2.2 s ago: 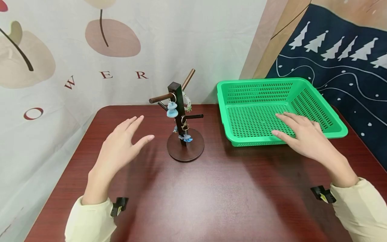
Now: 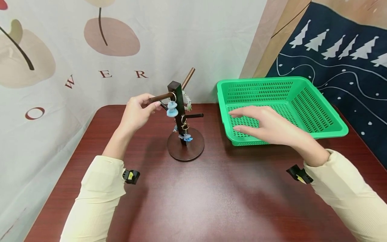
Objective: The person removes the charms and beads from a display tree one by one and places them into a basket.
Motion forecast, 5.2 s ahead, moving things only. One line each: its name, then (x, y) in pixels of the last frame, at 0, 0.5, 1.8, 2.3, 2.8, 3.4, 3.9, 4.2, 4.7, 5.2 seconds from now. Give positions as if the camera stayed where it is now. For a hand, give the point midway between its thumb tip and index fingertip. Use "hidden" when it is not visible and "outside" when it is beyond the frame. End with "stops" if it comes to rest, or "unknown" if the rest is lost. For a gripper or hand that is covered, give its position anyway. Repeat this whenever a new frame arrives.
light blue bell-shaped charm keychain: (172, 109) (172, 109) (172, 109) (172, 110) (172, 110) (171, 108) (165, 109) (161, 111) (156, 117) (171, 127)
right hand: (228, 123) (203, 116) (170, 104) (170, 101) (171, 99) (168, 101) (164, 102) (159, 103) (153, 107) (162, 114)

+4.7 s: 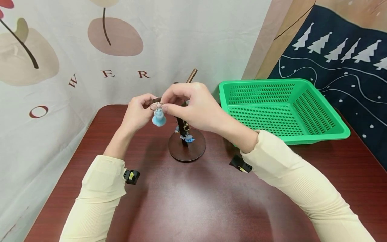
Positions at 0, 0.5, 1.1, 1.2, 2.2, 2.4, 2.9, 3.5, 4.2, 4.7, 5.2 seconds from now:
light blue bell-shaped charm keychain: (158, 117) (173, 128) (196, 120) (199, 119) (230, 100) (237, 98) (251, 96) (260, 103) (265, 117) (269, 125) (274, 133)
right hand: (157, 108) (166, 115) (192, 107) (195, 106) (230, 88) (236, 87) (252, 86) (261, 94) (266, 109) (272, 118) (276, 127)

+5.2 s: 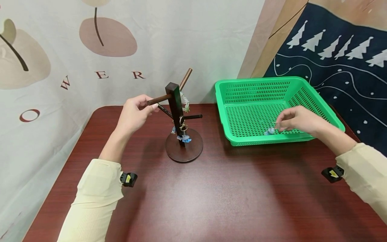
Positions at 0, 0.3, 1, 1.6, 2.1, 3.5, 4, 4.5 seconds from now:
light blue bell-shaped charm keychain: (270, 131) (268, 132) (258, 129) stops
right hand: (272, 125) (271, 127) (268, 115) (252, 107) (235, 112) (198, 129) (186, 129) (182, 127)

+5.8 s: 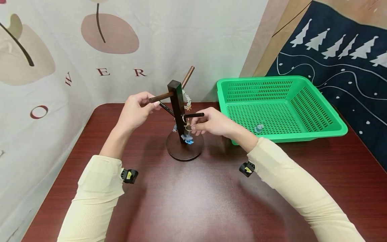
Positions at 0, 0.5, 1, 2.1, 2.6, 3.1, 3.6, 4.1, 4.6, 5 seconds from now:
blue dolphin-like charm with gold ring: (187, 136) (194, 135) (200, 131) (210, 132) (216, 129) (225, 124) (235, 123) (247, 123) (255, 126) (262, 127)
right hand: (187, 128) (195, 127) (200, 125) (210, 125) (216, 122) (225, 117) (237, 115) (250, 115) (258, 117) (265, 122)

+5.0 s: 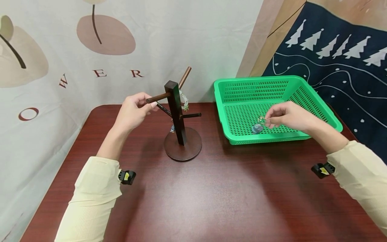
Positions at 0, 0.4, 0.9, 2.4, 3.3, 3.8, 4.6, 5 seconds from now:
blue dolphin-like charm with gold ring: (259, 126) (266, 129) (267, 129) (260, 131) stops
left hand: (150, 105) (150, 104) (150, 104) (150, 104) (150, 104) (150, 104) (150, 104) (145, 97)
right hand: (262, 121) (269, 127) (271, 128) (253, 112) (209, 120) (194, 117) stops

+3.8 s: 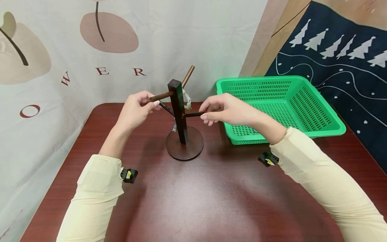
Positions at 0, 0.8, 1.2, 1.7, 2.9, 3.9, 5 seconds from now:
left hand: (153, 103) (153, 103) (148, 96) (151, 102) (148, 99) (142, 89) (137, 77)
right hand: (197, 117) (196, 117) (196, 117) (195, 116) (196, 117) (212, 119) (213, 122)

